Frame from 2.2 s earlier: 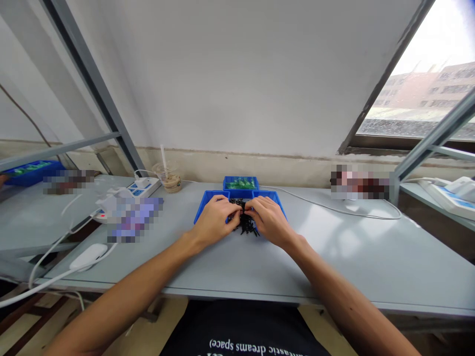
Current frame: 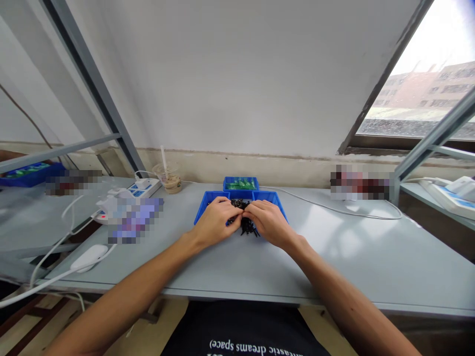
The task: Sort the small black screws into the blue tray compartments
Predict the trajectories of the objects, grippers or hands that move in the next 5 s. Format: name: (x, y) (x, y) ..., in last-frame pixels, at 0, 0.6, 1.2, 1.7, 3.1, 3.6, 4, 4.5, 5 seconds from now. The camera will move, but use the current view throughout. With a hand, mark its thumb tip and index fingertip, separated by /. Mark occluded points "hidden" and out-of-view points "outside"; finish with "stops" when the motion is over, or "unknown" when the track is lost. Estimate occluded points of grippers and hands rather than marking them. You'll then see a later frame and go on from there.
left hand: (242, 216)/(244, 219) (246, 220)/(246, 220) (246, 232)/(246, 232) (248, 232)/(245, 233) (241, 215)/(243, 217) (242, 212)/(242, 213) (243, 214)/(244, 212) (239, 214)/(242, 213) (240, 210)/(241, 209)
right hand: (245, 212)/(247, 220) (272, 189)/(267, 194) (270, 190)/(263, 188) (263, 194)/(257, 191) (248, 209)/(242, 208) (246, 213)/(247, 221) (246, 212)/(250, 222) (244, 214)/(242, 216) (248, 209)/(244, 209)

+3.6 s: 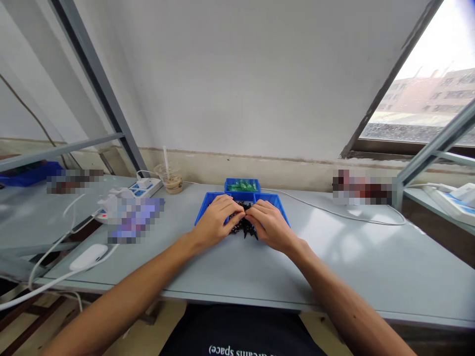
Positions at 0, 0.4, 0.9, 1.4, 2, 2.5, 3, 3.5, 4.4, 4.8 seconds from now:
right hand: (247, 215)/(249, 224) (248, 215)/(251, 225) (245, 217)/(244, 219) (250, 212)/(245, 211) (249, 212)/(248, 213) (247, 213)/(247, 208) (249, 212)/(247, 214) stops

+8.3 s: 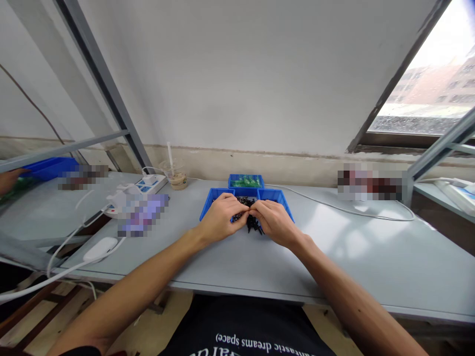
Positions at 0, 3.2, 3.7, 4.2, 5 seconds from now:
left hand: (248, 213)/(250, 214) (251, 222)/(254, 223) (251, 223)/(253, 223) (255, 225)/(255, 223) (251, 226)/(251, 228)

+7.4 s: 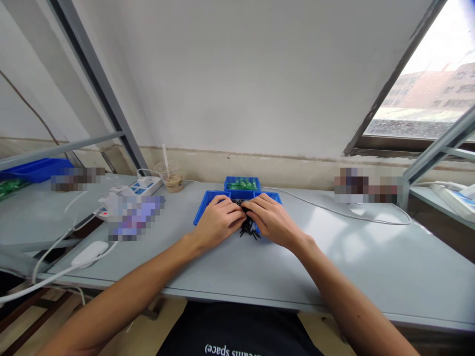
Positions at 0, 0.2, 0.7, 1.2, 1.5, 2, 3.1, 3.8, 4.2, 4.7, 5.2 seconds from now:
right hand: (251, 211)/(241, 209) (254, 210)/(242, 210) (253, 207)/(251, 215) (246, 213)/(250, 220) (242, 216)/(248, 221) (246, 213)/(245, 216) (249, 210)/(248, 214) (246, 213)/(247, 214) stops

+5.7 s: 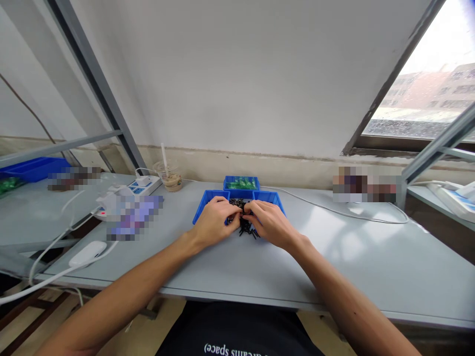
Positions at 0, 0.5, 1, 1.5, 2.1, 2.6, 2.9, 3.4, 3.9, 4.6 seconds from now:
left hand: (240, 215)/(242, 217) (240, 215)/(242, 218) (240, 215)/(242, 218) (240, 216)/(242, 219) (244, 217)/(246, 216) (244, 227)/(244, 226) (244, 232)/(249, 231) (249, 235)/(245, 232) (248, 225)/(245, 226) (241, 209)/(241, 211)
right hand: (244, 215)/(245, 216) (244, 216)/(245, 217) (244, 215)/(245, 216) (245, 213)/(246, 219) (265, 198)/(264, 206) (264, 198)/(263, 207) (259, 202)/(257, 210) (257, 204)/(255, 212) (251, 207)/(255, 216) (235, 238)/(248, 242)

